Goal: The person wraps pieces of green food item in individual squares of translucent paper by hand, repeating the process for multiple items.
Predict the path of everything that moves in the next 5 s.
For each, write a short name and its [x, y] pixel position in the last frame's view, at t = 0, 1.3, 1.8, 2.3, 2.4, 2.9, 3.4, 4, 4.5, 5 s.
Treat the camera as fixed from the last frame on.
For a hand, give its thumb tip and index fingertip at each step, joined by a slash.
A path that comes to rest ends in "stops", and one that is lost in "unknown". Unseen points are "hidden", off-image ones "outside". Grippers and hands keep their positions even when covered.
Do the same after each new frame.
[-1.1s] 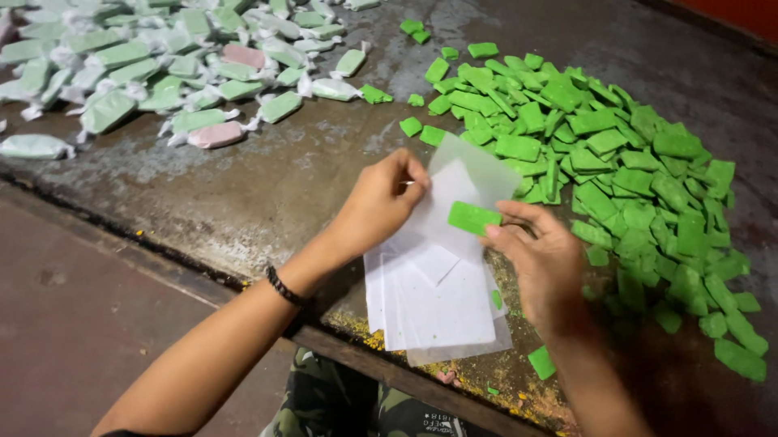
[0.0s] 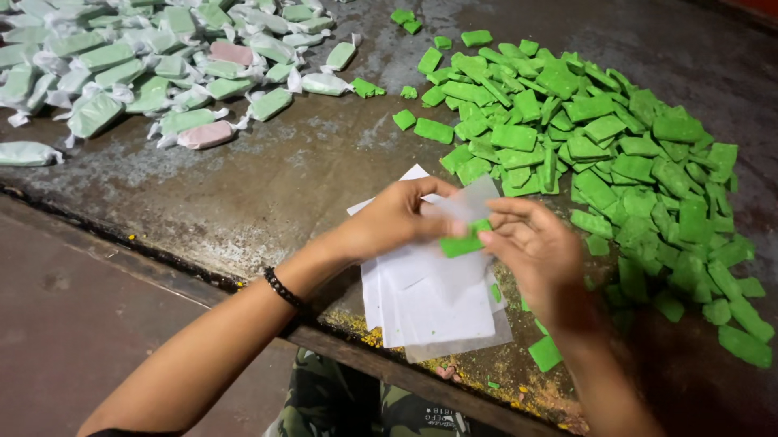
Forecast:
green rectangular candy piece: [464, 239] [477, 224] [484, 230] [485, 213] [485, 219] hidden hidden hidden hidden hidden
translucent paper square: [459, 237] [492, 214] [476, 229] [485, 212] [485, 219] hidden hidden hidden hidden hidden
green rectangular candy piece: [591, 223] [591, 223] [591, 223] [591, 223] [591, 223] [589, 222] [501, 206] [510, 208] [457, 212] [461, 205]
translucent paper square: [404, 218] [404, 218] [404, 218] [404, 218] [404, 218] [426, 223] [430, 207] [423, 200] [443, 199] [460, 202]
left hand: [463, 229]/[466, 204] [477, 243]/[485, 214] [479, 243]/[483, 216] [459, 203]/[457, 221] [465, 232]/[459, 230] [385, 195]/[382, 189] [400, 180]/[402, 181] [396, 171]/[390, 171] [447, 205]/[438, 180] [443, 204]/[437, 169]
right hand: [483, 240]/[490, 210] [497, 232]/[495, 226] [498, 226]/[495, 220] [526, 209]/[530, 211] [522, 204]/[529, 206] [590, 239]/[590, 216] [502, 222]/[509, 193] [512, 221]/[531, 214] [475, 229]/[469, 223] [497, 216]/[499, 215]

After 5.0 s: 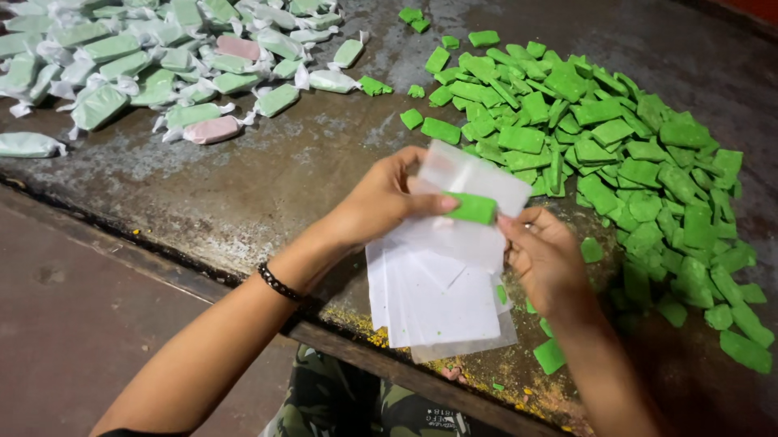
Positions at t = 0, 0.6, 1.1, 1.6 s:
green rectangular candy piece: [470, 208] [453, 153] [471, 211] [491, 212]
translucent paper square: [468, 204] [461, 157] [478, 207] [505, 216]
left hand: [453, 206]/[446, 170] [434, 157]/[438, 121] [463, 198]/[461, 192] [476, 249]/[506, 172]
right hand: [505, 219]/[507, 218] [478, 232]/[486, 207] [480, 224]/[476, 215] [488, 218]/[492, 209]

